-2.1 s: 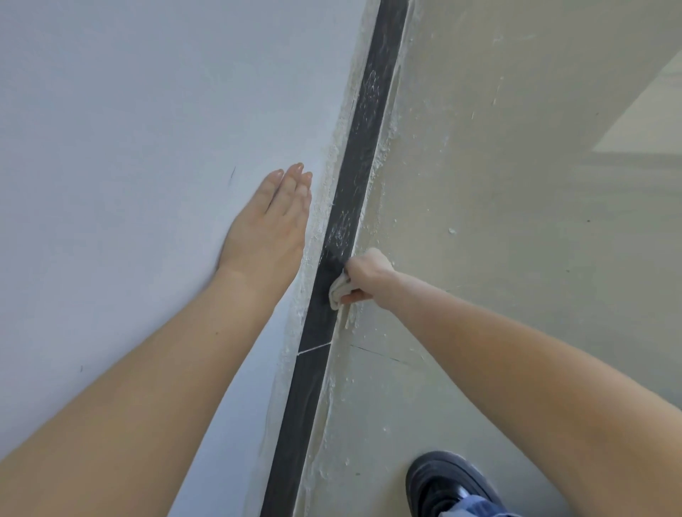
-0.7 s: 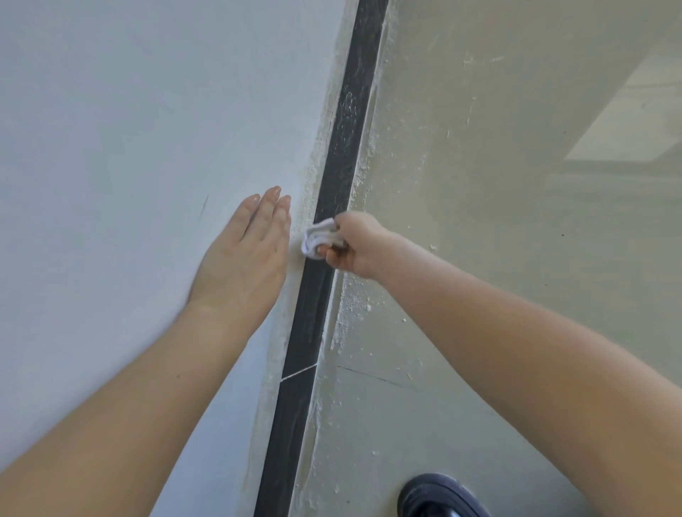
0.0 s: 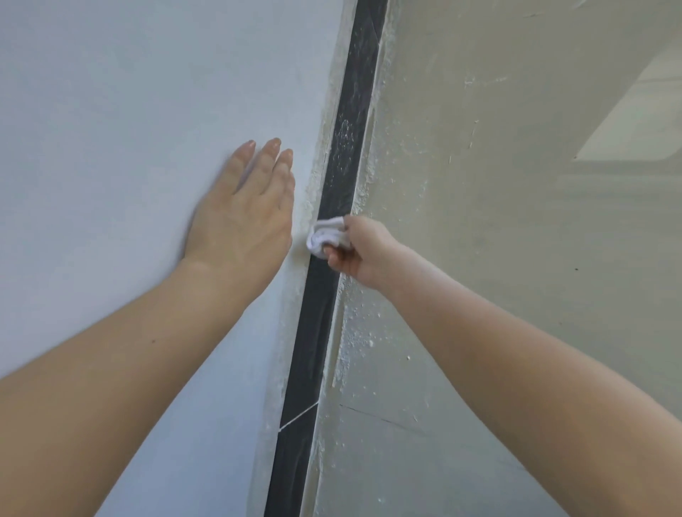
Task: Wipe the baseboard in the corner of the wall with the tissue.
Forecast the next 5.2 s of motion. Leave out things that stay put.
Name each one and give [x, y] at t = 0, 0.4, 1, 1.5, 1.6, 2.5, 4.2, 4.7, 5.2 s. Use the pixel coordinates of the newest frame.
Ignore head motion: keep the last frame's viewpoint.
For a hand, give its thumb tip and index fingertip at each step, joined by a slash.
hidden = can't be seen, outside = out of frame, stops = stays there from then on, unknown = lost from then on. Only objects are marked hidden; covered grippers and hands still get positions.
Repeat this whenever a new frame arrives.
white tissue: [325, 236] [344, 308] [353, 197] [335, 239] [346, 196] [366, 177] [365, 128] [348, 197] [377, 58]
left hand: [291, 210]/[298, 153] [292, 198]/[301, 145] [297, 203]/[302, 146] [295, 193]/[288, 147] [294, 194]/[284, 149] [313, 196]/[308, 136] [321, 104]/[329, 58] [325, 57]/[333, 7] [333, 54]/outside
right hand: [338, 229]/[317, 232] [353, 288]/[351, 297] [366, 180]/[363, 184] [347, 233]/[333, 245] [356, 196]/[347, 195] [380, 174]/[370, 169] [379, 118]/[370, 127] [357, 197]/[354, 188] [390, 58]/[379, 64]

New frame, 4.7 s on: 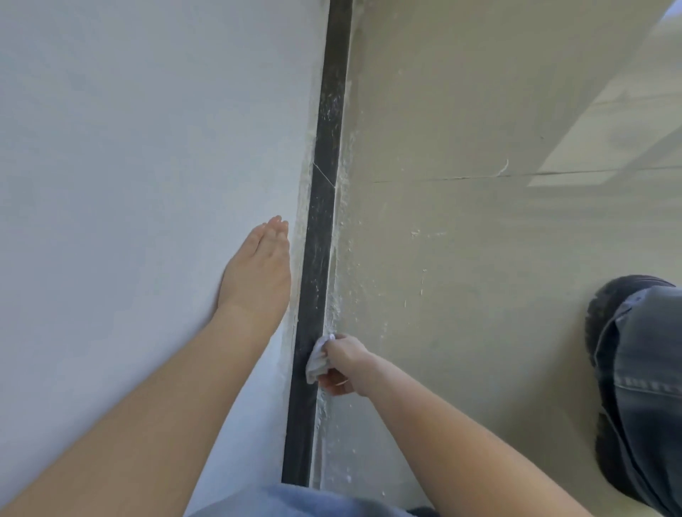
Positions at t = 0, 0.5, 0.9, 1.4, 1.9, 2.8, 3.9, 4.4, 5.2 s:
white tissue: [318, 359] [334, 216] [308, 301] [324, 269] [330, 224] [330, 224] [327, 171] [331, 211] [329, 115]
left hand: [286, 267]/[290, 221] [293, 264]/[290, 216] [296, 259]/[291, 210] [297, 258]/[291, 211] [301, 260]/[291, 211] [304, 247]/[291, 202] [300, 147]/[289, 110] [309, 78]/[303, 37] [306, 76]/[304, 27]
right hand: [325, 354]/[322, 353] [346, 216]/[336, 220] [324, 282]/[312, 295] [334, 259]/[326, 269] [336, 207]/[333, 210] [340, 216]/[335, 219] [335, 161]/[327, 166] [333, 194]/[327, 205] [335, 110]/[333, 104]

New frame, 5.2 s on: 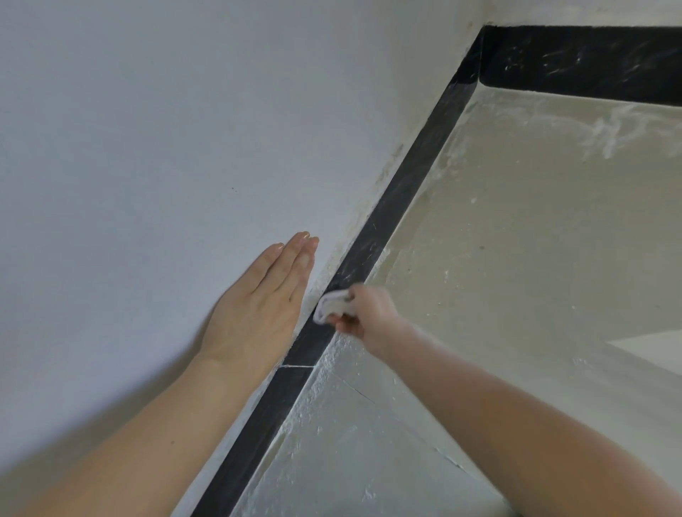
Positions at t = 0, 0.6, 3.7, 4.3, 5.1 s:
white tissue: [332, 305] [337, 327] [432, 159] [464, 87] [475, 93]
left hand: [296, 298]/[318, 245] [319, 278]/[339, 227] [436, 100]/[452, 47] [435, 82]/[452, 48] [439, 86]/[453, 38]
right hand: [345, 298]/[340, 299] [348, 319]/[341, 321] [437, 154]/[437, 159] [474, 90]/[469, 81] [497, 76]/[486, 85]

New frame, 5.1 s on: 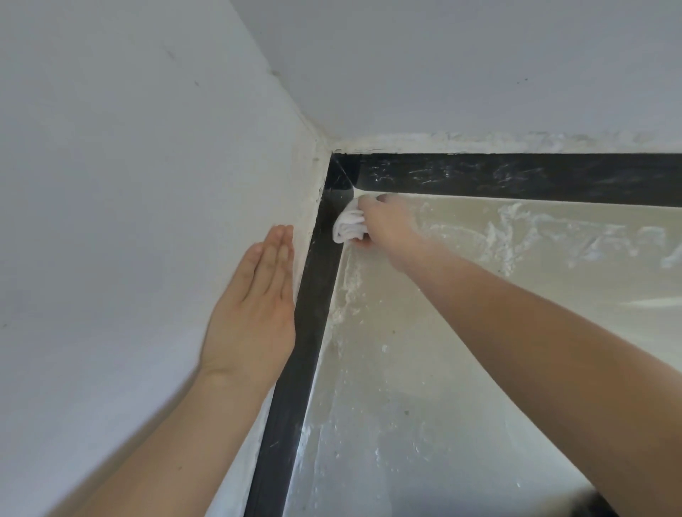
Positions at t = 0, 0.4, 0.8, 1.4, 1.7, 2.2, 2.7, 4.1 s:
white tissue: [350, 223] [352, 196] [345, 183] [333, 216] [325, 307] [319, 353] [353, 300] [425, 169]
left hand: [288, 291]/[284, 233] [289, 291]/[288, 237] [297, 289]/[290, 235] [291, 310]/[291, 247] [300, 309]/[292, 243] [286, 301]/[295, 240] [297, 288]/[305, 229] [328, 233]/[314, 181]
right hand: [368, 201]/[359, 210] [354, 207]/[346, 204] [341, 183]/[345, 165] [329, 235]/[324, 205] [332, 303]/[311, 295] [330, 353]/[312, 350] [365, 295]/[335, 295] [486, 196]/[477, 212]

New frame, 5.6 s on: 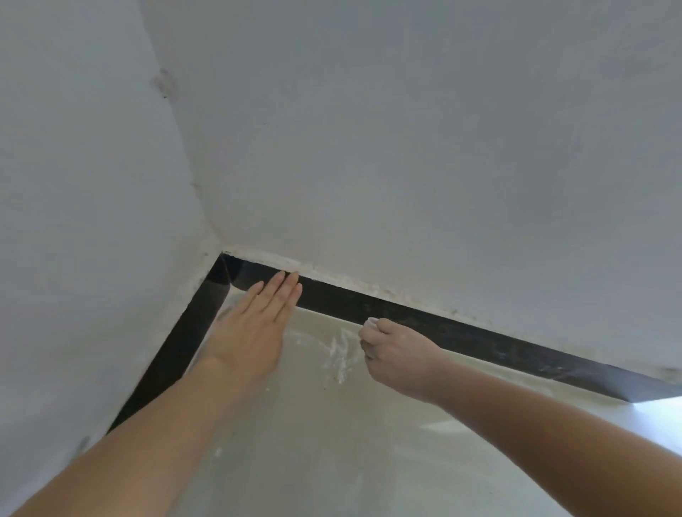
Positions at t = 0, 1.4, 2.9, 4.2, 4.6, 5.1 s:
white tissue: [371, 323] [383, 323] [443, 335] [615, 406] [647, 413] [634, 410]
left hand: [286, 315]/[303, 273] [297, 324]/[316, 281] [390, 344]/[390, 302] [496, 364]/[514, 333] stops
right hand: [400, 367]/[403, 369] [414, 355]/[413, 352] [469, 376]/[470, 376] [638, 425]/[612, 416] [640, 413]/[647, 414] [628, 412]/[638, 416]

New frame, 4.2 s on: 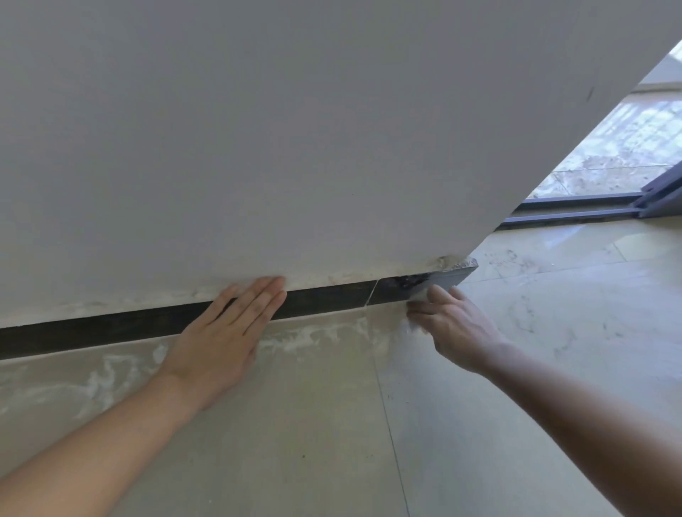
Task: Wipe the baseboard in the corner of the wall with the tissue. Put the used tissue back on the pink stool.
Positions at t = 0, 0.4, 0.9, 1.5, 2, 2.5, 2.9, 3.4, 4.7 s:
white tissue: [417, 310] [447, 303] [426, 310] [374, 293] [357, 299] [423, 303] [313, 315] [150, 365] hidden
left hand: [258, 333]/[276, 287] [256, 333]/[277, 287] [256, 332]/[276, 288] [262, 334]/[276, 289] [261, 333]/[276, 289] [211, 352]/[238, 305] [189, 357]/[209, 306] outside unknown
right hand: [435, 321]/[417, 321] [440, 307]/[449, 304] [423, 314]/[430, 315] [367, 309]/[369, 298] [354, 309]/[355, 307] [414, 308]/[419, 306] [317, 317]/[321, 314] [154, 365]/[172, 353] unknown

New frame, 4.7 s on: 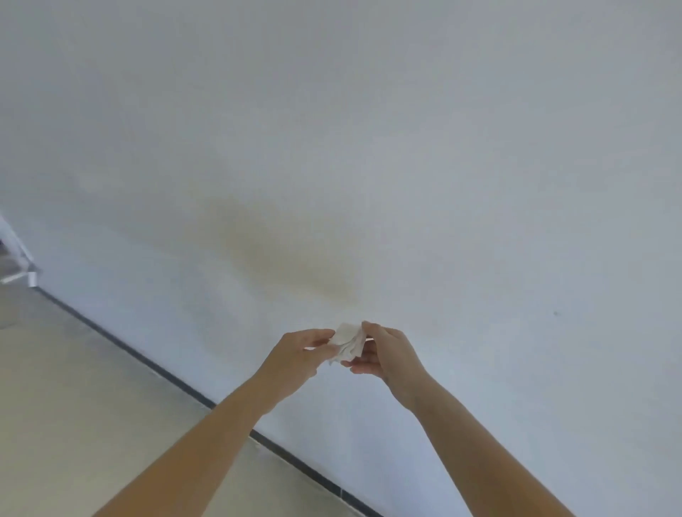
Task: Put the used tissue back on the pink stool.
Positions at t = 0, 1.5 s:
white tissue: [347, 343] outside
left hand: [340, 344]/[346, 332] outside
right hand: [363, 328]/[344, 340] outside

